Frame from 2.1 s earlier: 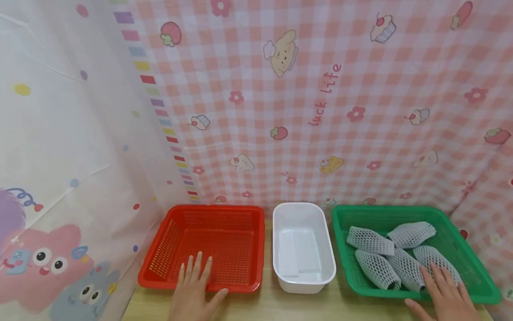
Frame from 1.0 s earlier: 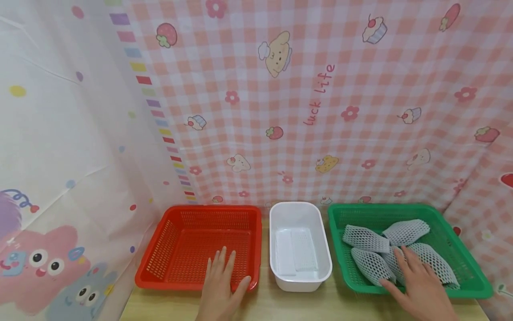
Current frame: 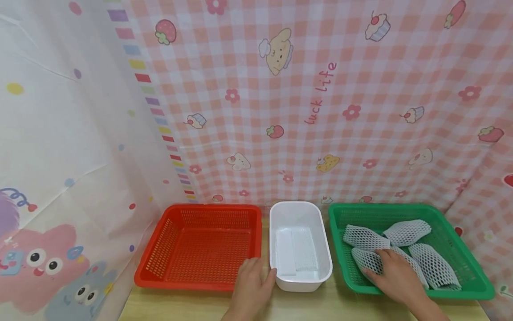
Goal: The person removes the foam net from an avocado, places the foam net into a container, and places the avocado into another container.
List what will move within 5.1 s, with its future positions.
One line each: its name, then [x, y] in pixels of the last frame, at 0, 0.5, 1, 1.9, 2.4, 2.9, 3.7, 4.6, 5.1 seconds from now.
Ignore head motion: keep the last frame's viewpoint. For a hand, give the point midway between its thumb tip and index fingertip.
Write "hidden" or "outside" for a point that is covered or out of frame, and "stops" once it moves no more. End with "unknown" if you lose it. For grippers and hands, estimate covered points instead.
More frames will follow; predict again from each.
dark green avocado: [370, 262] [370, 261] [367, 261] [368, 255] [369, 252] [372, 253] [362, 269] [341, 295] [326, 309]
white foam net: [368, 260] [367, 259] [365, 260] [366, 253] [367, 250] [368, 250] [357, 266] [336, 292] [321, 307]
left hand: [269, 259] [273, 263] [274, 265] [273, 264] [274, 265] [274, 267] [274, 265] [270, 280] [272, 294]
right hand: [362, 255] [364, 258] [362, 261] [364, 249] [365, 246] [364, 246] [353, 262] [333, 288] [320, 301]

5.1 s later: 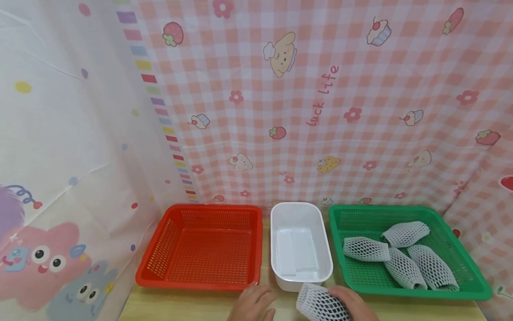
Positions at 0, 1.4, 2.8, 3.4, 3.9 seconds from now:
dark green avocado: [328, 308] [303, 316] [307, 317] [304, 316] [299, 316]
white foam net: [322, 305] [301, 314] [309, 315] stops
left hand: [273, 294] [285, 311] [294, 311] stops
right hand: [321, 300] [303, 309] [314, 310] stops

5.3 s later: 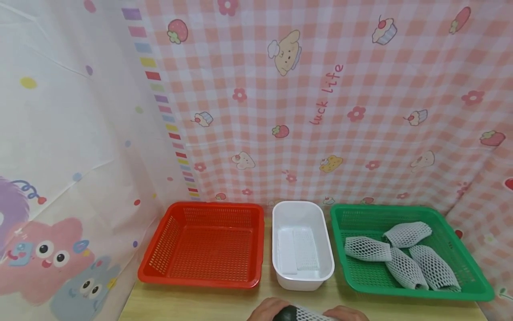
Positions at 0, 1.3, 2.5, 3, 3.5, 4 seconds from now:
dark green avocado: [291, 315] [264, 292] [235, 257] [234, 253] stops
white foam net: [313, 316] [319, 310] [325, 262] [318, 250] [309, 240] [301, 238]
left hand: [291, 310] [263, 290] [237, 253] [236, 248] stops
right hand: [321, 313] [330, 308] [331, 263] [323, 250] [312, 242] [306, 238]

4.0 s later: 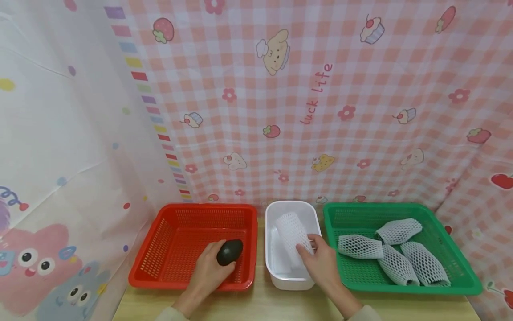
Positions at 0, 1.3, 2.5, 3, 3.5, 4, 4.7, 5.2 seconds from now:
dark green avocado: [230, 251] [231, 259] [230, 259] [230, 260] [229, 262] stops
white foam net: [294, 237] [281, 251] stops
dark green avocado: [398, 266] [398, 266] hidden [391, 258] [390, 259] [392, 253] [399, 249] [401, 244]
white foam net: [397, 265] [397, 265] [397, 265] [386, 255] [385, 257] [388, 252] [394, 248] [393, 241]
left hand: [231, 247] [233, 256] [232, 256] [232, 257] [229, 256] [226, 255] [224, 248] [221, 245]
right hand: [299, 238] [318, 232] [373, 242] [379, 254] [385, 262] [389, 256] [395, 249] [396, 242]

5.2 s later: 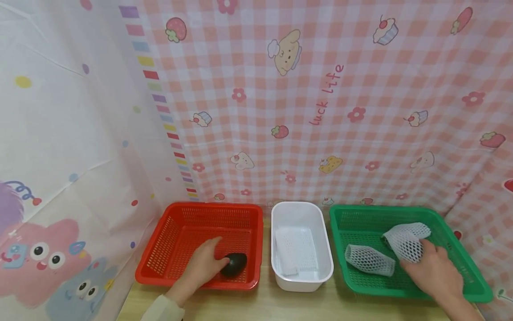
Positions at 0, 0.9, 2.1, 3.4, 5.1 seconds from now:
dark green avocado: [409, 248] [395, 249] [354, 278] [313, 312] [306, 316]
white foam net: [406, 245] [391, 244] [352, 275] [311, 309] [306, 316]
left hand: [226, 245] [231, 244] [252, 259] [277, 298] [289, 313]
right hand: [404, 246] [387, 243] [346, 271] [307, 303] [309, 309]

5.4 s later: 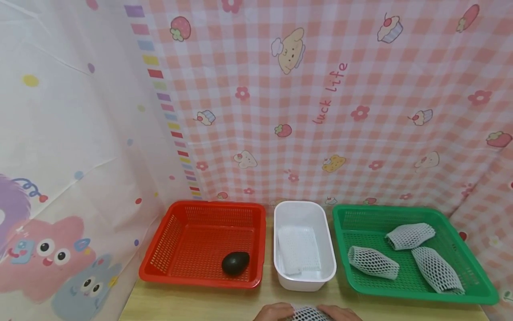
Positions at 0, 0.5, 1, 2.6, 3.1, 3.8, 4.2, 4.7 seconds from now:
dark green avocado: [308, 316] [305, 315] [300, 314] [287, 312] [284, 308] [251, 277] [233, 263] [215, 253]
white foam net: [309, 315] [307, 314] [305, 313] [317, 313] [322, 312] [324, 304] [327, 290] [328, 270]
left hand: [294, 312] [297, 313] [297, 313] [285, 305] [283, 302] [252, 274] [235, 261] [219, 250]
right hand: [312, 314] [312, 313] [313, 313] [325, 314] [329, 310] [331, 298] [334, 288] [332, 269]

